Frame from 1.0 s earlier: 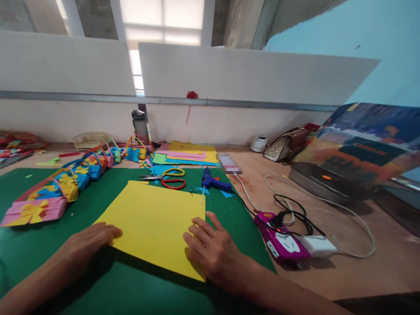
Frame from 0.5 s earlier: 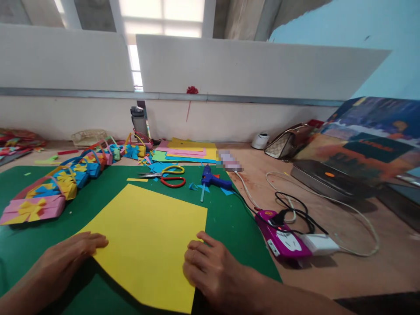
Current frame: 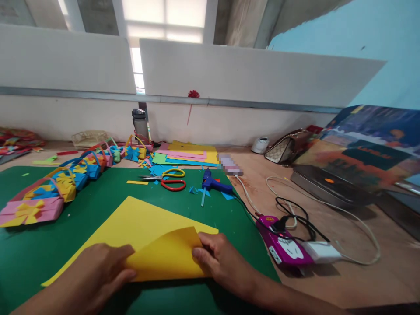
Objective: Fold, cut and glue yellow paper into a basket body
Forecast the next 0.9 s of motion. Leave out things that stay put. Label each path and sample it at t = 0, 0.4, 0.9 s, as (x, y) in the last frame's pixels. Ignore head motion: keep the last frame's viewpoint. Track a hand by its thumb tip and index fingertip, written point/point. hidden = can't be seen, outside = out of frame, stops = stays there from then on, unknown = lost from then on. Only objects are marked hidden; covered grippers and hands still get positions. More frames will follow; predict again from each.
yellow paper sheet: (143, 238) (153, 256) (154, 250)
right hand: (195, 249)/(203, 261) (189, 246)/(187, 238) (197, 237)/(192, 214)

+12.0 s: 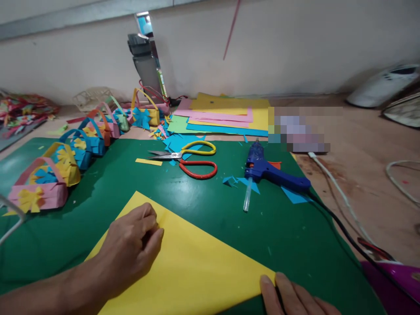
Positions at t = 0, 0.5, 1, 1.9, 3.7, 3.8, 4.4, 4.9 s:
yellow paper sheet: (180, 267) (178, 269) (181, 263) (143, 262) (131, 293) (132, 293) (132, 276) (145, 263)
left hand: (157, 225)/(147, 244) (158, 222)/(147, 241) (161, 234)/(174, 224) outside/(196, 312) (154, 313)/(182, 254) (154, 312)/(181, 253) outside/(187, 272) outside/(194, 268)

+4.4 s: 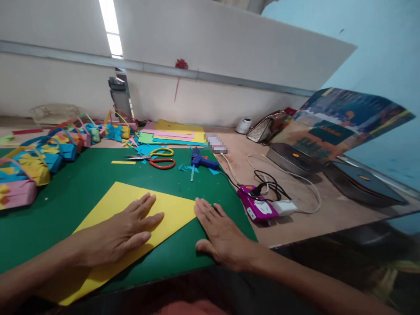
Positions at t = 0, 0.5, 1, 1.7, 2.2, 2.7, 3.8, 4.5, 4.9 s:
yellow paper sheet: (125, 226) (133, 218) (146, 220) (124, 228) (130, 214) (136, 200) (135, 204) (135, 200) (136, 200)
left hand: (151, 236)/(163, 214) (160, 242)/(167, 214) (163, 230)/(166, 198) (161, 221)/(162, 194) (157, 210)/(161, 187) (164, 224)/(178, 204) (71, 295)/(105, 262) (161, 239)/(166, 222) (161, 245)/(167, 224)
right hand: (191, 246)/(192, 208) (185, 240)/(184, 203) (170, 233)/(167, 201) (188, 198)/(200, 204) (183, 191)/(187, 188) (183, 192)/(182, 196) (184, 193)/(183, 197) (175, 219)/(174, 218) (201, 211)/(194, 206)

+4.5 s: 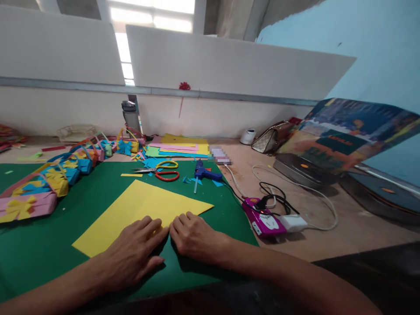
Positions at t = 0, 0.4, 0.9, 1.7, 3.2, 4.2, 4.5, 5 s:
left hand: (163, 253)/(168, 235) (162, 259)/(169, 237) (172, 253)/(178, 227) (168, 246)/(169, 230) (142, 251)/(147, 246) (143, 254)/(151, 241) (149, 249)/(157, 242) (120, 262)/(134, 252)
right hand: (176, 232)/(176, 232) (204, 225)/(196, 219) (224, 211)/(217, 207) (186, 224)/(185, 227) (191, 210)/(191, 216) (166, 226)/(173, 228) (171, 229)/(179, 226) (205, 210)/(212, 210)

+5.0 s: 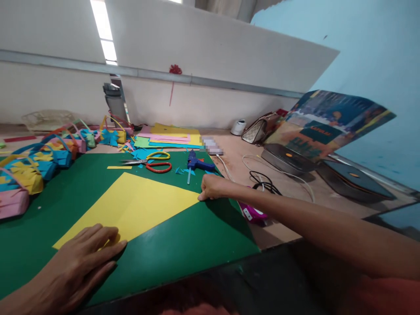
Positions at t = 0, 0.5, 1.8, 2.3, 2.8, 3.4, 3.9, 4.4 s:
yellow paper sheet: (130, 206) (133, 207) (126, 204) (108, 209) (172, 232) (155, 228) (158, 202) (160, 198)
left hand: (113, 258)/(128, 246) (109, 255)/(120, 240) unknown
right hand: (199, 199)/(207, 199) (195, 184)/(197, 182) (177, 212)/(175, 215) (166, 221)/(168, 217) (181, 193)/(178, 169) (186, 219)/(179, 222) (184, 207)/(188, 218) (184, 203)/(182, 201)

